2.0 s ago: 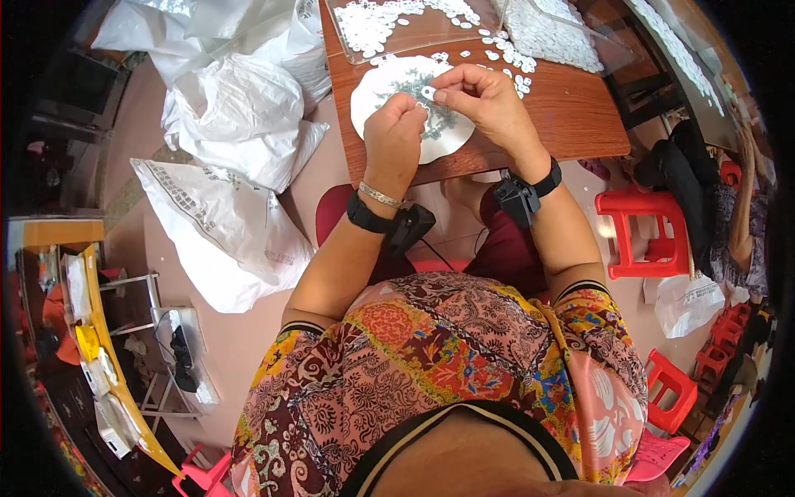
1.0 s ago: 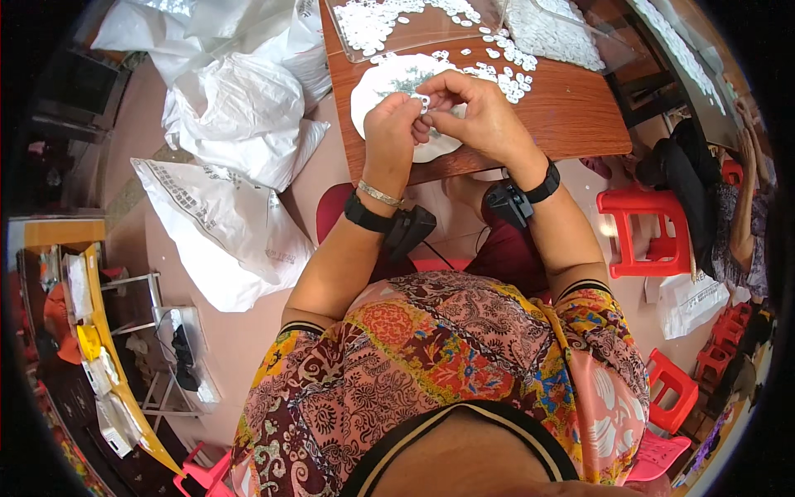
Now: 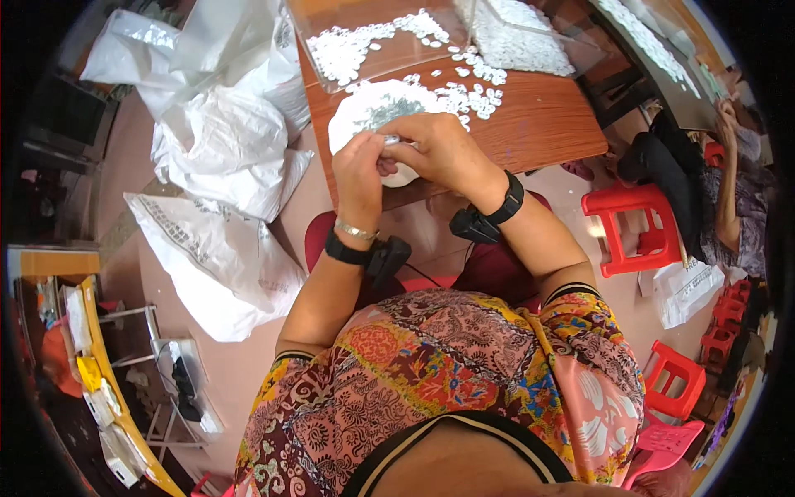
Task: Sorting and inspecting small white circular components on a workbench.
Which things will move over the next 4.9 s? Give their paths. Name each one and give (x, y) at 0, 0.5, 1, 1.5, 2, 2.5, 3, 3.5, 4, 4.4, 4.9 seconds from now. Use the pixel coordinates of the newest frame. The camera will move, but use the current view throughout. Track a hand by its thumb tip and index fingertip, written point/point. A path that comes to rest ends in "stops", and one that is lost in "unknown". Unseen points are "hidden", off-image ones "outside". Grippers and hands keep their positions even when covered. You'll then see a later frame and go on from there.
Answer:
white oval plastic piece: hidden hidden hidden hidden (379, 133) (348, 138) (353, 144) (366, 141) (380, 128) (389, 132) (396, 136)
left hand: (376, 136)/(393, 147) (361, 141)/(377, 148) (365, 146)/(379, 154) (369, 147)/(385, 156) (375, 137)/(386, 147) (350, 140)/(354, 147) (356, 148)/(360, 155) (369, 146)/(373, 154) (380, 130)/(384, 141) (389, 138)/(391, 145) (396, 143)/(396, 147)
right hand: (394, 142)/(388, 128) (494, 7)/outside (455, 83)/(456, 77) (455, 82)/(457, 78) (385, 134)/(382, 131) (405, 125)/(407, 123) (396, 128)/(397, 123) (403, 117)/(397, 115) (399, 119)/(391, 115) (402, 127)/(391, 119) (404, 132)/(393, 123)

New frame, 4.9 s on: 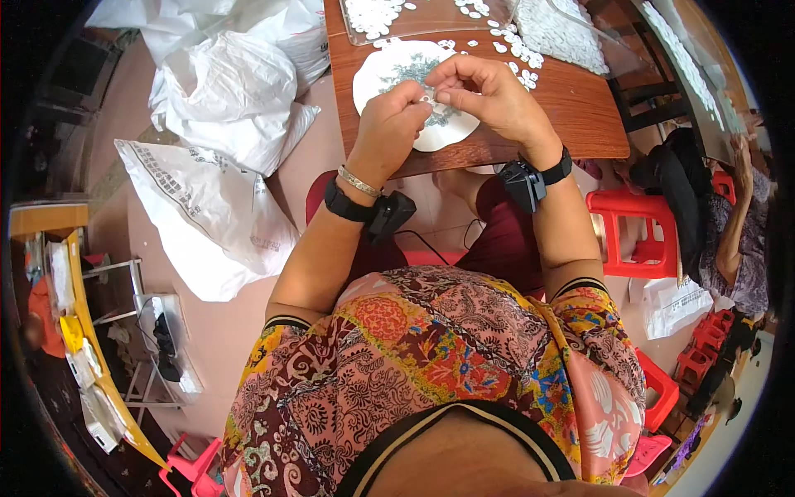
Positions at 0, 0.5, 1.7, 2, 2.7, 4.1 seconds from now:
white oval plastic piece: (426, 99) (427, 102) (405, 97) (380, 97) (400, 104) (416, 101)
white oval plastic piece: hidden hidden hidden hidden (498, 38) (421, 87)
left hand: (426, 107)/(424, 112) (426, 111)/(422, 117) (405, 104)/(405, 116) (379, 102)/(381, 113) (398, 107)/(401, 120) (410, 102)/(422, 109)
right hand: (439, 96)/(427, 85) (437, 102)/(430, 94) (495, 38)/(492, 34) (510, 47)/(509, 43) (501, 37)/(496, 32) (429, 94)/(408, 79)

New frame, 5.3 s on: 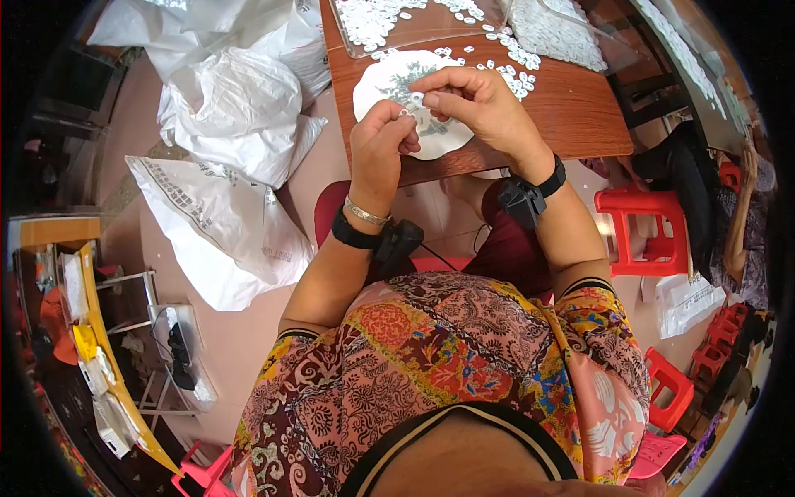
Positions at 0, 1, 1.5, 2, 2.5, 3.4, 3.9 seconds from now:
white oval plastic piece: (406, 113) (404, 112) (413, 107) (412, 110) (413, 111) (424, 108) (427, 113)
left hand: (405, 116)/(411, 126) (404, 116)/(411, 125) (413, 111)/(419, 121) (414, 115)/(418, 123) (414, 116)/(419, 127) (408, 102)/(425, 114) (413, 103)/(428, 115)
right hand: (426, 100)/(413, 90) (441, 85)/(420, 80) (438, 91)/(421, 84) (434, 97)/(419, 89) (428, 106)/(414, 99) (432, 119)/(415, 94) (426, 122)/(414, 94)

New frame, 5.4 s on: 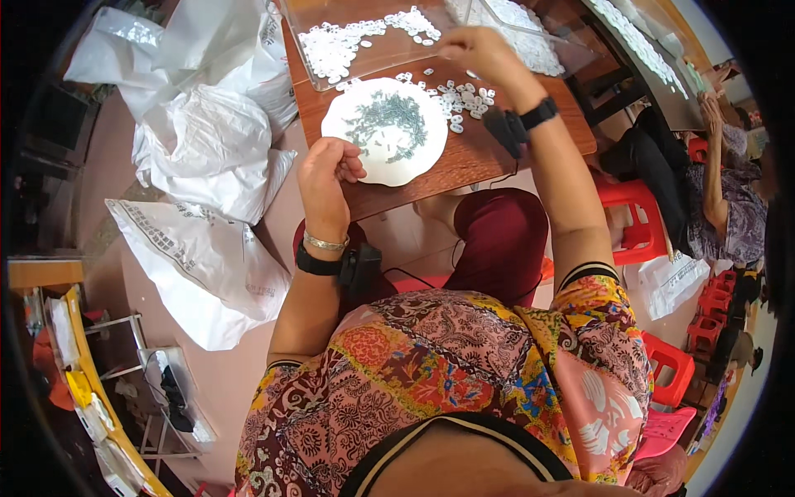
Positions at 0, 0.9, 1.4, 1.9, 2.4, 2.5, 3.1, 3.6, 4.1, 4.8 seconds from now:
white oval plastic piece: hidden hidden (345, 144) (340, 142) (349, 145) (354, 143) (382, 126) (386, 129) (387, 131) (382, 138)
tiny metal spring: hidden hidden hidden hidden hidden hidden (396, 109) (389, 122) (390, 126) hidden
left hand: (335, 142)/(354, 153) (357, 149)/(371, 157) (346, 148)/(352, 158) (342, 145)/(348, 153) (349, 148)/(355, 158) (354, 146)/(358, 157) (385, 130)/(388, 141) (386, 133)/(388, 144) (384, 138)/(387, 147) (379, 144)/(377, 151)
right hand: (445, 49)/(443, 40) (393, 111)/(400, 116) (386, 115)/(391, 116) (394, 125)/(396, 121) (390, 123)/(392, 122) (389, 121)/(386, 118) (400, 104)/(398, 113) (391, 116)/(392, 126) (392, 119)/(397, 128) (381, 130)/(389, 138)

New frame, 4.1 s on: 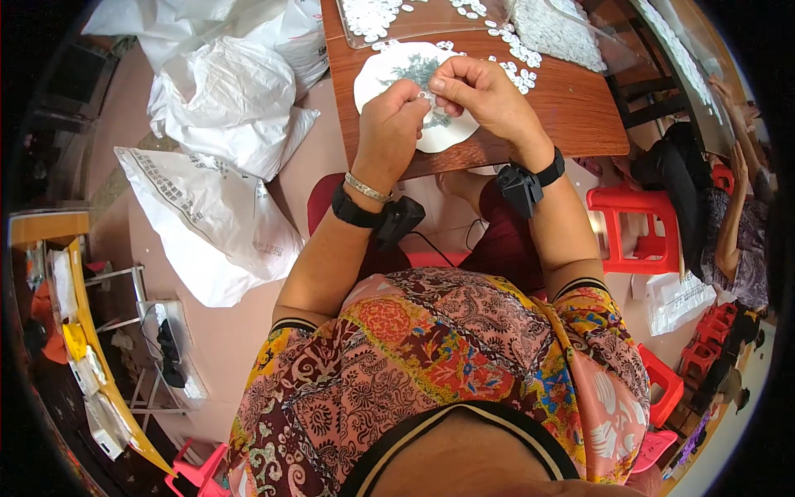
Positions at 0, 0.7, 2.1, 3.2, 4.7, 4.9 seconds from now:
right hand: (432, 83)/(436, 95) (420, 94)/(426, 103) (507, 62)/(510, 58) (450, 74)/(434, 64) (440, 81)/(431, 76) (441, 84)/(430, 78)

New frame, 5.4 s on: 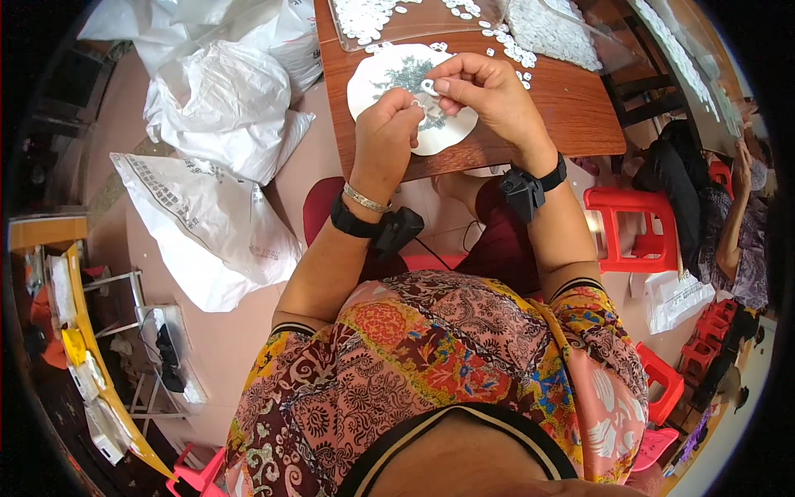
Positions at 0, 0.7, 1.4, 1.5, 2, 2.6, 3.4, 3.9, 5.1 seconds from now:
white oval plastic piece: (416, 104) (417, 103) (418, 106) (417, 106) (408, 111) (443, 49) hidden hidden hidden
white oval plastic piece: (429, 87) (421, 96) (419, 98) (419, 97) (409, 107) (443, 45) hidden hidden hidden
left hand: (415, 109)/(420, 120) (414, 108)/(418, 121) (406, 99)/(419, 112) (407, 99)/(419, 113) (397, 103)/(412, 116) (376, 104)/(394, 112) (352, 105)/(374, 111) (323, 132)/(342, 137) (245, 115)/(267, 113)
right hand: (438, 85)/(427, 80) (431, 94)/(422, 88) (427, 114)/(415, 92) (426, 115)/(414, 91) (412, 117)/(402, 98) (449, 58)/(447, 36) (483, 38)/(483, 33) (484, 53)/(485, 51) (472, 66)/(473, 61)

